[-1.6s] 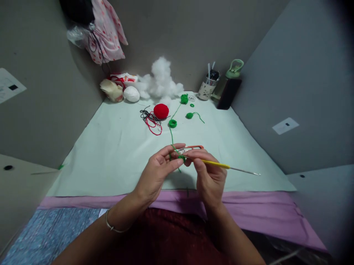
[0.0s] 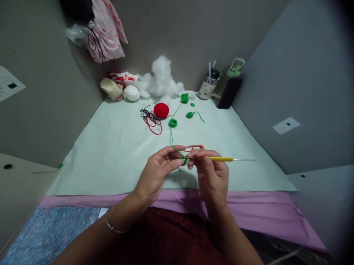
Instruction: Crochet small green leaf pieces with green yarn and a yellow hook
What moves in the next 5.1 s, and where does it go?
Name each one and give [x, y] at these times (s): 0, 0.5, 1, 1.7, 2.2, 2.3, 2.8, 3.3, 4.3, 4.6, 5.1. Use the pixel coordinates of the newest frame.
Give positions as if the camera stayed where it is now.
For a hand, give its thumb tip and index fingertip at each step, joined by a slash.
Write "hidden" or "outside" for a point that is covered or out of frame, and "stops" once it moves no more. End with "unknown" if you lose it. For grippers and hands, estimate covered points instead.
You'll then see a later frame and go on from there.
yellow crochet hook: [219, 158] [225, 176] [225, 182] [225, 176] [221, 178] [220, 175] [220, 160] [219, 163] [226, 165] [226, 168] [226, 170]
left hand: [186, 160]/[185, 149] [183, 159]/[183, 149] [186, 160]/[185, 149] [184, 159]/[184, 148] [179, 159]/[185, 149] [178, 160]/[186, 150] [182, 158]/[181, 145] [184, 158]/[183, 143] [184, 158]/[180, 156] stops
right hand: [203, 156]/[195, 157] [200, 167]/[192, 163] [197, 167]/[190, 163] [199, 166]/[190, 164] [192, 166]/[185, 164] [191, 167]/[184, 165] [202, 156]/[194, 157] [201, 156]/[192, 156] [202, 159]/[195, 158] [202, 160]/[194, 159] [202, 162]/[193, 160]

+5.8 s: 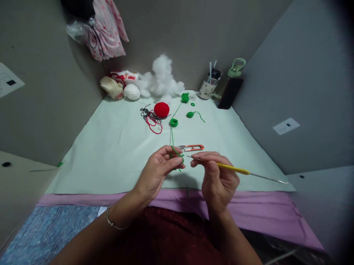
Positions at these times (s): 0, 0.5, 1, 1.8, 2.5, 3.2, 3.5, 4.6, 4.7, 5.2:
yellow crochet hook: [232, 169] [229, 169] [230, 172] [226, 177] [221, 167] [221, 181] [227, 183] [213, 188] [213, 191] [213, 188]
left hand: [185, 158]/[182, 154] [186, 158]/[181, 156] [185, 159]/[180, 157] [189, 161]/[188, 152] [187, 161]/[185, 147] [184, 160]/[183, 148] [183, 159]/[183, 148] [181, 158]/[181, 148] [181, 158]/[180, 146] [180, 158]/[180, 144]
right hand: [208, 160]/[200, 158] [204, 160]/[195, 159] [203, 163]/[194, 160] [199, 162]/[193, 158] [196, 160]/[191, 158] [194, 168]/[187, 165] [198, 168]/[191, 165] [189, 169]/[183, 165] stops

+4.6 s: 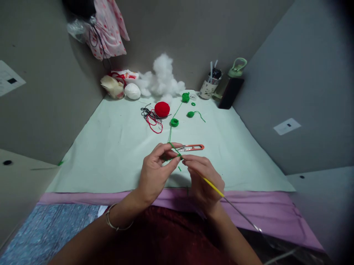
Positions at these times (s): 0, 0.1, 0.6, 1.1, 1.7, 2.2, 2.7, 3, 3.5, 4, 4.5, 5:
yellow crochet hook: [213, 187] [214, 191] [213, 187] [219, 180] [203, 194] [217, 164] [216, 155] [217, 162] [220, 158] [207, 181] [211, 179] [224, 169]
green crochet leaf piece with working yarn: [181, 158] [181, 158] [181, 158] [181, 158] [185, 162] [185, 160] [183, 163] [184, 160] [181, 157] [183, 157] [185, 164] [184, 163]
left hand: [181, 157]/[182, 147] [182, 157]/[181, 146] [180, 157]/[181, 144] [181, 158]/[179, 143] [189, 161]/[188, 147] [188, 162]/[188, 146] [188, 163]/[192, 148] [189, 163]/[189, 147] [184, 154]/[182, 141] [188, 157]/[183, 140] [191, 159]/[192, 147] [187, 158]/[191, 146]
right hand: [189, 168]/[183, 164] [189, 169]/[184, 164] [188, 168]/[184, 164] [192, 166]/[187, 163] [189, 168]/[183, 164] [196, 160]/[192, 159] [206, 155]/[199, 157] [197, 157]/[191, 157] [199, 156]/[192, 154] [188, 161]/[184, 155] [190, 161]/[185, 155] [199, 160]/[194, 156]

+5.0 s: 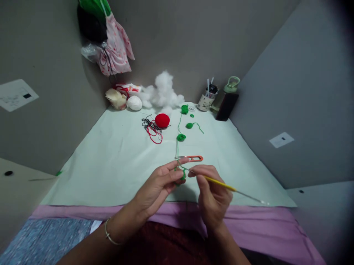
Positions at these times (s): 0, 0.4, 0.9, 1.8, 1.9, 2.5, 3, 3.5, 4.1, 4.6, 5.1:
yellow crochet hook: [221, 184] [219, 172] [219, 174] [229, 186] [230, 189] [219, 202] [220, 180] [225, 177] [217, 179] [214, 168] [215, 171]
green crochet leaf piece with working yarn: [183, 177] [179, 173] [186, 175] [185, 175] [185, 175] [187, 176] [185, 172] [180, 168] [185, 172] [186, 177] [187, 178]
left hand: [186, 172]/[190, 159] [183, 170]/[185, 159] [189, 178]/[187, 160] [187, 176]/[187, 163] [186, 175]/[185, 163] [188, 175]/[190, 161] [188, 174]/[187, 157] [184, 168]/[186, 158] [187, 173]/[186, 155] [187, 176]/[189, 161] [191, 181]/[192, 166]
right hand: [197, 174]/[193, 170] [206, 168]/[202, 168] [200, 171]/[196, 171] [205, 180]/[198, 178] [203, 182]/[196, 180] [194, 183]/[188, 177] [199, 172]/[194, 172] [201, 171]/[196, 168] [195, 172]/[191, 171] [206, 167]/[199, 169] [201, 170]/[196, 171]

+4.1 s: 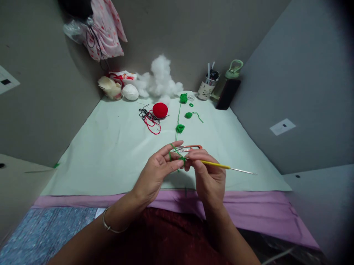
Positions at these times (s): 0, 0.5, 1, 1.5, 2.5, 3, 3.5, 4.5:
yellow crochet hook: [216, 165] [213, 155] [214, 158] [217, 162] [228, 170] [197, 199] [220, 168] [221, 159]
left hand: [186, 160]/[184, 143] [186, 163]/[188, 148] [189, 168]/[191, 153] [189, 167]/[190, 150] [184, 162]/[183, 144] [186, 161]/[182, 142] [188, 163]/[186, 145] [185, 162]/[185, 149]
right hand: [194, 159]/[189, 158] [205, 153]/[198, 156] [200, 157]/[194, 158] [198, 159]/[193, 158] [203, 165]/[195, 163] [186, 171]/[179, 165] [195, 161]/[189, 158] [204, 158]/[197, 158]

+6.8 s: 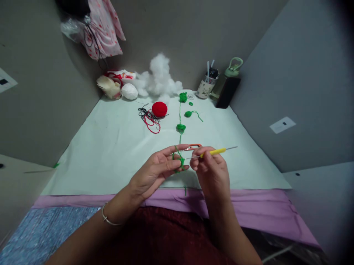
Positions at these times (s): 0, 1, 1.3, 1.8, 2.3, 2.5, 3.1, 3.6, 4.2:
yellow crochet hook: [212, 153] [224, 161] [218, 191] [223, 160] [217, 163] [198, 189] [214, 162] [210, 152] [217, 161]
left hand: [185, 161]/[189, 146] [183, 162]/[184, 148] [180, 161]/[184, 148] [183, 157]/[181, 142] [187, 163]/[187, 147] [186, 158]/[186, 145] [185, 160]/[185, 146] [187, 165]/[192, 148] [185, 162]/[185, 146]
right hand: [203, 152]/[196, 155] [204, 160]/[196, 160] [191, 172]/[183, 167] [202, 157]/[195, 157] [194, 158]/[188, 156] [184, 166]/[181, 159] [192, 157]/[188, 156] [203, 150]/[195, 155] [197, 158]/[192, 158]

